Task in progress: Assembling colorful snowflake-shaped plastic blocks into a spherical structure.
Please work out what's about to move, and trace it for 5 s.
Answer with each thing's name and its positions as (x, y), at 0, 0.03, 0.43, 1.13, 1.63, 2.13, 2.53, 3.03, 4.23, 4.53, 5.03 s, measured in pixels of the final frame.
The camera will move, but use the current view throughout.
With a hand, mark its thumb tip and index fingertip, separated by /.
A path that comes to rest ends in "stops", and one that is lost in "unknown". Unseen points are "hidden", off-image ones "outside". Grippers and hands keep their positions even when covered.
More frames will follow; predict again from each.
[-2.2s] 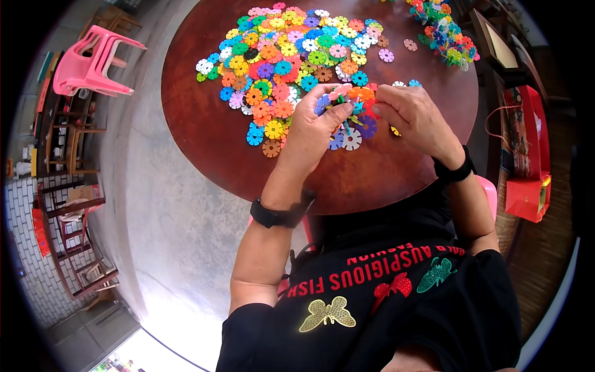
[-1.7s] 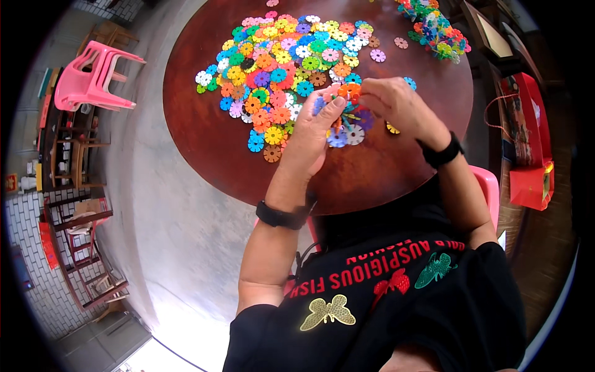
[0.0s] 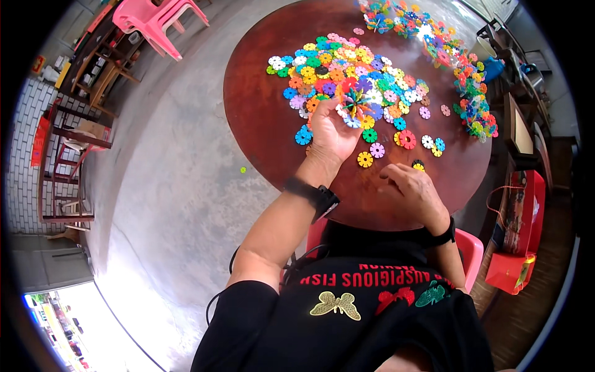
multicolored snowflake block ball: (359, 100) (360, 102) (394, 128) (397, 139) (393, 139) (391, 137) (395, 136) (393, 132) (397, 59) (399, 35) (403, 38)
left hand: (336, 94)/(346, 96) (336, 94)/(347, 96) (372, 116)/(391, 100) (390, 131)/(397, 119) (367, 105)/(394, 117) (370, 110)/(390, 116) (377, 116)/(388, 119) (370, 113)/(385, 118) (360, 106)/(368, 112) (372, 113)/(374, 113) (394, 145)/(392, 139)
right hand: (383, 185)/(386, 173) (386, 180)/(389, 168) (412, 133)/(416, 128) (412, 134)/(419, 136) (417, 138)/(423, 132) (412, 142)/(417, 137) (418, 136)/(418, 135) (416, 138)/(419, 126) (407, 62)/(405, 62) (403, 52)/(402, 42) (437, 147)/(432, 123)

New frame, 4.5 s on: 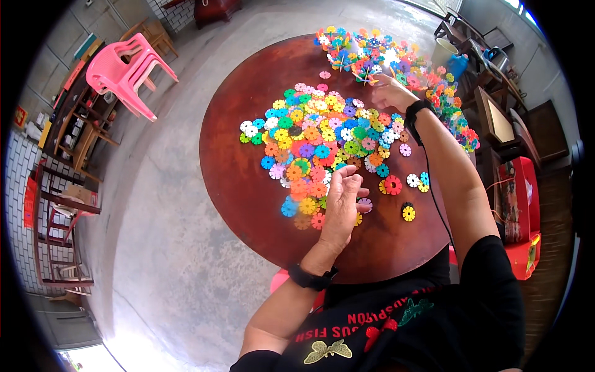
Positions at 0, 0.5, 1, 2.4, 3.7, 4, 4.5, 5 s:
left hand: (353, 171)/(355, 166) (379, 195)/(376, 187) (387, 232)/(382, 220) (374, 237)/(373, 223) (311, 184)/(286, 169) (363, 186)/(368, 156) (375, 197)/(386, 168) (314, 241)/(298, 193)
right hand: (373, 88)/(370, 76) (422, 182)/(414, 161) (412, 212)/(412, 189) (431, 185)/(428, 174) (412, 204)/(411, 178) (415, 193)/(416, 166) (418, 181)/(422, 158) (406, 183)/(404, 172)

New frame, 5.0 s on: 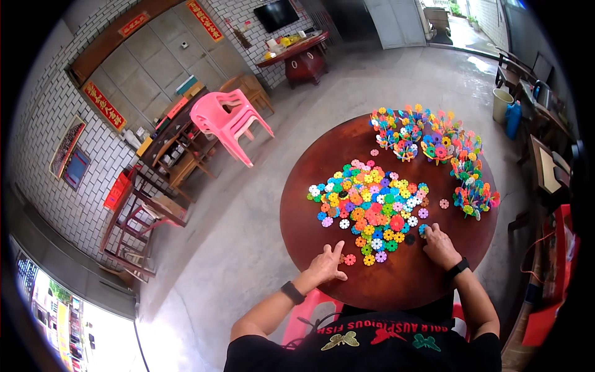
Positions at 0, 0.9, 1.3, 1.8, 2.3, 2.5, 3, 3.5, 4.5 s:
orange snowflake disc: hidden hidden hidden hidden hidden hidden hidden (360, 229) (345, 221)
left hand: (345, 276)/(341, 239) (387, 244)/(389, 216) (379, 227)/(369, 200) (400, 234)/(402, 212) (370, 235)/(370, 217) (364, 231)/(367, 218) (347, 222)/(343, 211) (357, 228)/(356, 223) (343, 219)/(344, 220)
right hand: (429, 241)/(428, 232) (398, 213)/(398, 199) (412, 240)/(406, 223) (424, 251)/(425, 231) (425, 253)/(425, 234) (426, 253)/(426, 235) (416, 238)/(411, 220) (403, 210)/(398, 200) (410, 257)/(407, 249)

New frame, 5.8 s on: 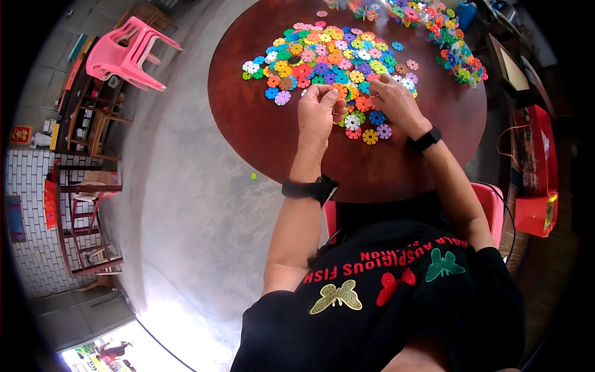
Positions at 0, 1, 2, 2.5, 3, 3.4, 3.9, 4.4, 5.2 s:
black snowflake disc: hidden (405, 103) (370, 88) (337, 91) (329, 90) (342, 94) (356, 103) (369, 114) (338, 95)
green snowflake disc: hidden hidden hidden (361, 92) (369, 91) (368, 90) (372, 101) (377, 112) (347, 89)
orange snowflake disc: (335, 92) (342, 105) (346, 100) hidden hidden hidden hidden hidden hidden
left hand: (333, 85)/(334, 88) (344, 105)/(340, 103) (345, 100)/(336, 94) (344, 88)/(342, 88) (335, 87)/(338, 88) (347, 90)/(351, 97) (357, 91)/(361, 104) (370, 101)/(371, 115) (347, 87)/(349, 83)
right hand: (375, 94)/(375, 89) (414, 111)/(414, 107) (370, 93)/(371, 80) (365, 89)/(357, 75) (376, 92)/(370, 79) (375, 93)/(377, 85) (378, 102)/(380, 96) (381, 113)/(382, 108) (400, 96)/(398, 88)

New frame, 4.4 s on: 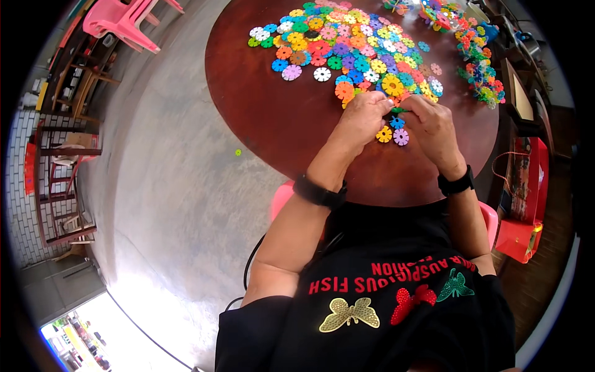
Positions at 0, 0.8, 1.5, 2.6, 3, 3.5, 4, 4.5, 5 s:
black snowflake disc: (388, 110) (358, 82) hidden (390, 109) (389, 112) (395, 118) (368, 100) (343, 85) (370, 105)
green snowflake disc: (397, 110) (369, 78) (375, 87) (397, 98) (397, 101) (405, 107) (369, 83) (342, 70) (365, 80)
blue snowflake disc: (397, 123) (397, 123) (403, 112) (406, 106) (401, 108) (408, 114) (379, 90) (351, 71) (376, 89)
left hand: (392, 97)/(390, 111) (371, 76)/(373, 72) (365, 86)/(370, 81) (389, 96)/(390, 95) (389, 98)/(387, 99) (393, 95)/(395, 98) (363, 78)/(371, 67) (328, 62)/(345, 69) (364, 77)/(366, 76)
right hand: (402, 112)/(404, 107) (426, 99)/(425, 90) (409, 116)/(411, 109) (413, 109)/(416, 103) (403, 111)/(409, 108) (415, 117)/(419, 110) (444, 244)/(459, 255) (412, 82)/(404, 63) (386, 91)/(391, 77)

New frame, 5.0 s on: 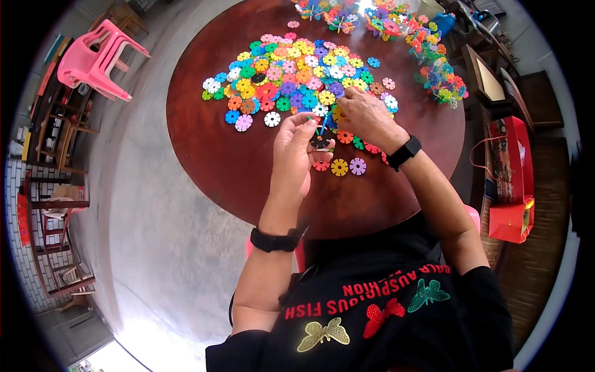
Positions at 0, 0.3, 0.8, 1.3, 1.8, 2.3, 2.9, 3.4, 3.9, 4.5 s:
black snowflake disc: (320, 143) (317, 143) (312, 138) (317, 131) (337, 136) (347, 139) (343, 140) (346, 146) (348, 153) (355, 155)
green snowflake disc: (311, 119) (306, 122) (301, 121) (312, 120) (324, 118) (333, 127) (333, 127) (339, 130) (343, 134) (353, 138)
blue snowflake disc: (323, 126) (320, 127) (314, 124) (317, 115) (336, 118) (347, 125) (345, 127) (349, 133) (353, 138) (360, 141)
large red snowflake disc: (373, 143) (373, 143) (373, 143) (373, 143) (367, 128) (366, 133) (361, 132) (361, 139) (360, 146) (364, 147)
large yellow snowflake disc: (340, 113) (362, 78) (380, 24) hidden hidden hidden hidden hidden hidden hidden
left hand: (309, 117)/(312, 114) (306, 119)/(308, 115) (297, 120)/(304, 112) (309, 118)/(306, 104) (324, 120)/(326, 108) (339, 126)/(343, 116) (337, 132)/(339, 117) (341, 135)/(345, 119) (345, 139)/(350, 121) (352, 138)/(357, 127)
right hand: (340, 120)/(343, 104) (356, 78)/(361, 68) (383, 24)/(388, 20) (374, 95)/(378, 89) (375, 131)/(375, 120) (370, 136)/(373, 128) (369, 138)/(371, 130) (369, 141)/(372, 134) (366, 146)/(372, 143) (371, 148)/(372, 144)

